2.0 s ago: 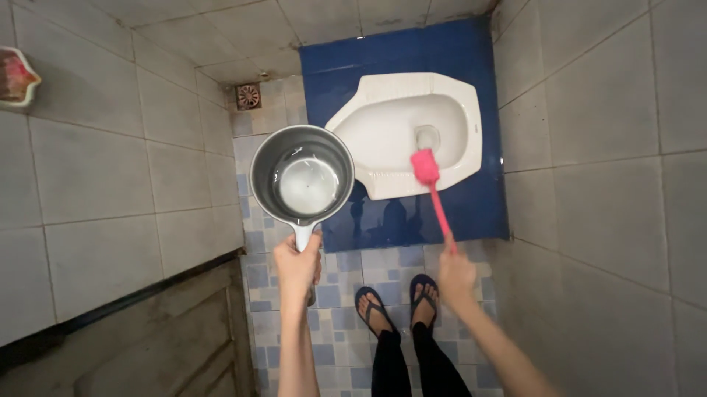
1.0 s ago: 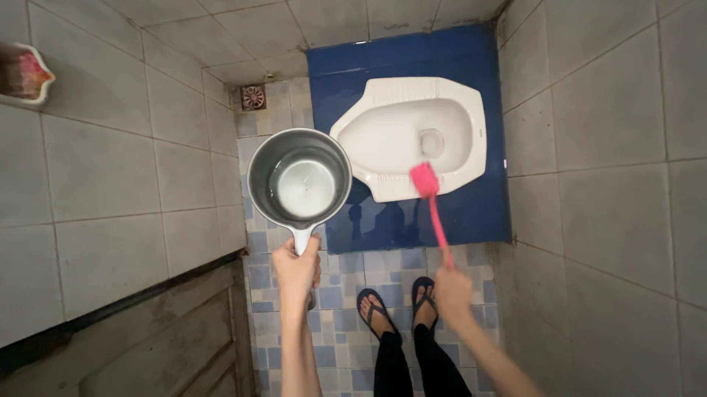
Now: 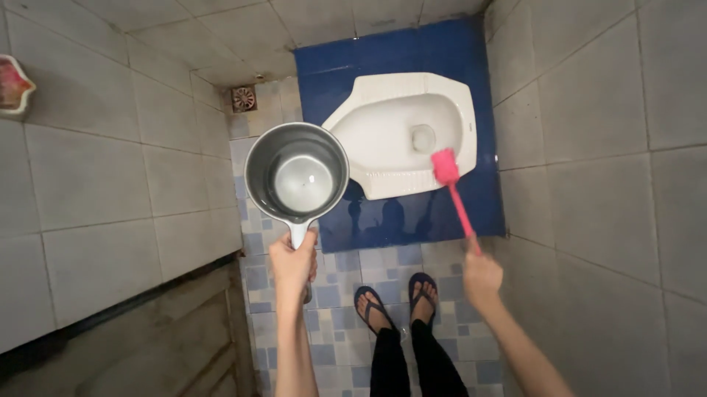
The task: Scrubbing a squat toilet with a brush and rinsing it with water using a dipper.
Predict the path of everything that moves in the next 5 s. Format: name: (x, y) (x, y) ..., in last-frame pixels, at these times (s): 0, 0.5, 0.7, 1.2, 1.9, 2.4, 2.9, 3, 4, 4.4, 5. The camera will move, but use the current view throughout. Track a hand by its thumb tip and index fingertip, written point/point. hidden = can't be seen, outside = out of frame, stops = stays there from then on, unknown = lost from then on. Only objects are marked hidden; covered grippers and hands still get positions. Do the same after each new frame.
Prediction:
grey plastic water dipper: (297, 176) (309, 177) (307, 183) (287, 187) (226, 186) (236, 175) (253, 157) (256, 158) (267, 100) (263, 97) (263, 92)
pink toilet brush: (455, 195) (453, 185) (431, 212) (383, 186) (361, 135) (388, 115) (379, 92) (376, 116) (376, 89) (379, 89) (374, 106)
left hand: (314, 229)/(312, 245) (324, 232)/(322, 248) (323, 236)/(322, 251) (302, 242)/(301, 256) (235, 237)/(234, 250) (243, 225)/(243, 236) (266, 205)/(266, 222) (269, 198)/(269, 215) (273, 151)/(275, 159) (266, 146)/(268, 156) (268, 139)/(268, 152)
right hand: (474, 257)/(476, 232) (468, 242)/(470, 220) (453, 265)/(454, 241) (405, 240)/(405, 218) (379, 186)/(378, 163) (409, 167)/(408, 145) (400, 143)/(402, 128) (399, 153)/(400, 135) (398, 146)/(399, 125) (396, 148)/(397, 124) (388, 158)/(391, 136)

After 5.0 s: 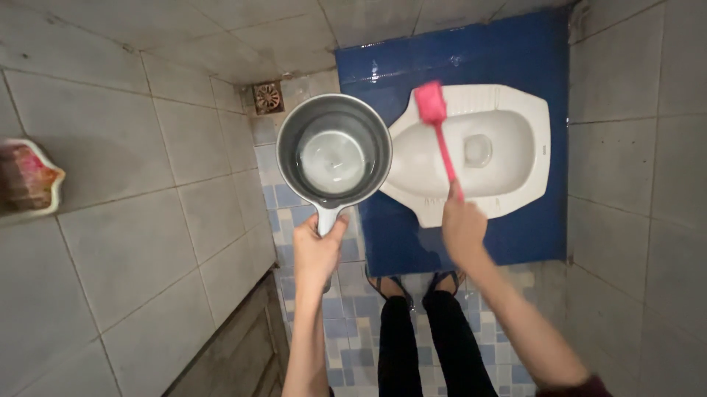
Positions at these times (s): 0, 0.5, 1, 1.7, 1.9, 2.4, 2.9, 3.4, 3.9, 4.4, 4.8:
pink toilet brush: (441, 138) (442, 136) (439, 117) (429, 146) (440, 109) (438, 144) (460, 131) (457, 111) (454, 145) (459, 116) (448, 138)
right hand: (456, 199)/(461, 175) (457, 196)/(462, 174) (460, 182)/(461, 158) (447, 198)/(450, 175) (457, 166)/(458, 146) (452, 198)/(457, 173) (470, 188)/(478, 165) (472, 176)/(477, 153) (470, 201)/(476, 177) (473, 183)/(478, 159) (466, 197)/(469, 173)

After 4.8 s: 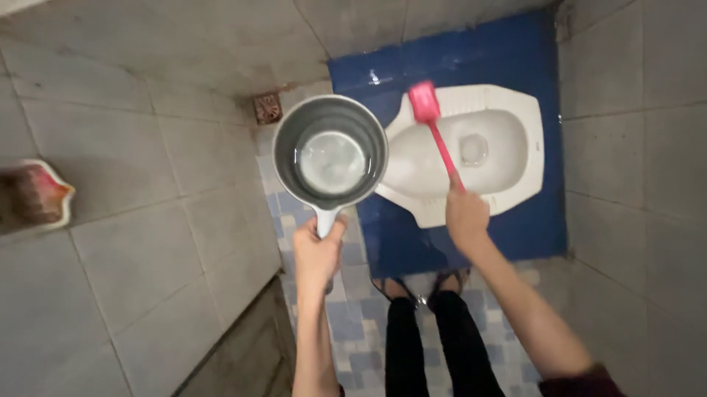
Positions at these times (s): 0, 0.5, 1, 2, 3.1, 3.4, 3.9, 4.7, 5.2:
grey plastic water dipper: (330, 156) (325, 163) (320, 161) (318, 159) (350, 156) (368, 156) (387, 167) (395, 173) (397, 175)
pink toilet brush: (437, 137) (432, 113) (430, 136) (456, 111) (511, 106) (510, 111) (505, 109) (501, 124) (509, 125)
left hand: (343, 217)/(342, 229) (335, 223)/(335, 234) (331, 219)/(332, 228) (331, 218)/(331, 229) (358, 217)/(357, 223) (376, 219)/(375, 228) (399, 229)/(396, 240) (408, 236)/(405, 248) (408, 237)/(405, 250)
right hand: (458, 193)/(460, 170) (445, 172)/(450, 148) (444, 180)/(447, 167) (474, 174)/(476, 149) (521, 172)/(529, 149) (520, 178)/(524, 152) (519, 165)/(521, 150) (516, 175)/(517, 161) (523, 184)/(525, 159)

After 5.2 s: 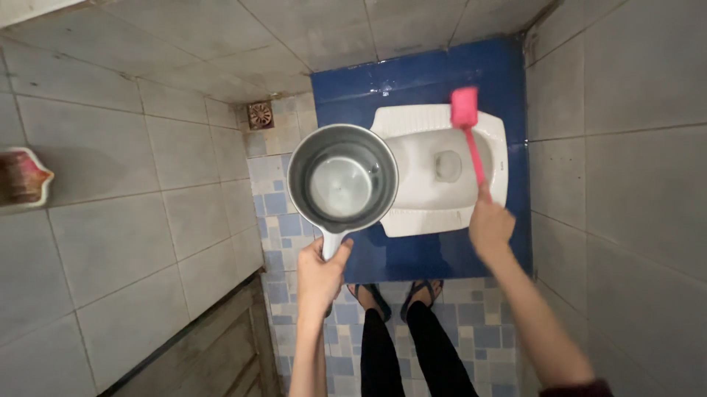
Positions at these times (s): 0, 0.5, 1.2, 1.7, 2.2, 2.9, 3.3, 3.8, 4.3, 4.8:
grey plastic water dipper: (342, 181) (338, 182) (332, 183) (330, 187) (333, 190) (327, 184) (330, 194) (318, 192) stops
pink toilet brush: (472, 142) (451, 171) (464, 161) (438, 165) (411, 168) (467, 146) (476, 142) (478, 124) (472, 123) (476, 139)
left hand: (347, 239)/(345, 251) (346, 242)/(346, 252) (336, 243)/(334, 255) (334, 246)/(333, 259) (336, 247)/(333, 261) (331, 244)/(330, 256) (334, 248)/(331, 262) (325, 248)/(323, 260) (318, 247)/(317, 257) (319, 247)/(318, 258)
right hand: (482, 200)/(486, 176) (474, 239)/(474, 224) (475, 201)/(477, 205) (454, 203)/(459, 213) (441, 220)/(435, 212) (482, 218)/(486, 192) (496, 210)/(500, 182) (486, 189)/(492, 163) (472, 186)/(479, 161) (470, 212)/(478, 182)

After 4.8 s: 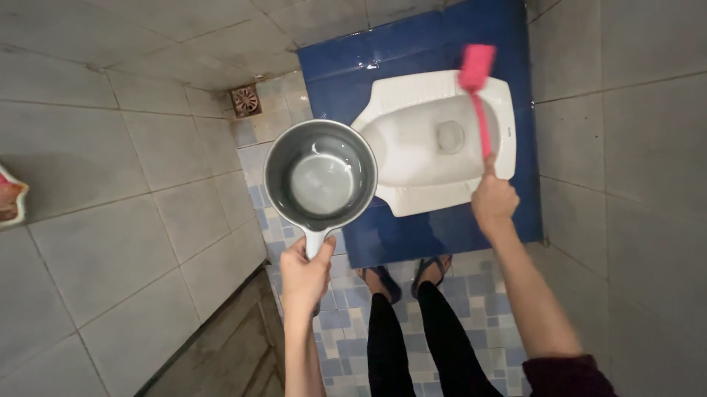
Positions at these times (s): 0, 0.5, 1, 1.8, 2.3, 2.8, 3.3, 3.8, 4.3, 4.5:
grey plastic water dipper: (320, 179) (295, 187) (286, 192) (340, 134) (321, 159) (309, 145) (231, 151) (243, 119) (276, 134) (274, 132)
pink toilet brush: (479, 107) (412, 122) (383, 136) (471, 153) (492, 154) (444, 173) (377, 170) (392, 153) (418, 149) (404, 147)
left hand: (331, 237)/(331, 249) (313, 246)/(313, 260) (304, 248)/(302, 269) (351, 168)/(332, 178) (321, 185)/(301, 192) (314, 176)/(304, 188) (233, 191)/(246, 210) (223, 162)/(232, 177) (251, 172)/(253, 189) (251, 173)/(255, 190)
right hand: (478, 184)/(485, 153) (444, 190)/(439, 160) (424, 191)/(416, 164) (499, 206)/(500, 191) (517, 209)/(521, 195) (471, 210)/(466, 201) (383, 214)/(383, 214) (384, 192)/(378, 198) (407, 185)/(400, 193) (389, 193)/(384, 199)

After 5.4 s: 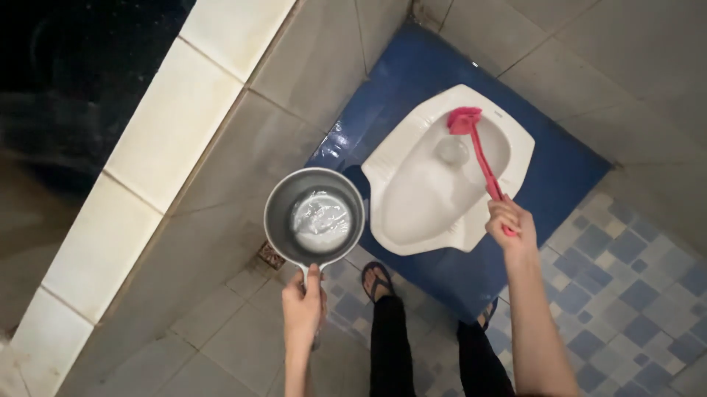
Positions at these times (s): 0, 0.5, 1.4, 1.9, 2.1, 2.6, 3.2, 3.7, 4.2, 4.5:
grey plastic water dipper: (315, 219) (344, 193) (345, 178) (349, 182) (353, 181) (356, 181) (351, 175) (352, 179) (343, 182) (345, 180)
pink toilet brush: (478, 150) (455, 159) (445, 173) (439, 193) (435, 208) (451, 198) (457, 183) (459, 169) stops
left hand: (312, 264)/(324, 279) (335, 235)/(343, 252) (333, 224)/(338, 239) (348, 231)/(340, 239) (350, 230)/(342, 236) (351, 230)/(341, 241) (348, 225)/(338, 242) (346, 229)/(336, 245) stops
right hand: (503, 193)/(499, 193) (464, 194)/(463, 201) (456, 222)/(456, 212) (448, 239)/(450, 234) (447, 263)/(451, 240) (457, 245)/(463, 230) (462, 235)/(465, 218) (481, 192)/(478, 192) (486, 216)/(490, 229) (469, 214)/(464, 211)

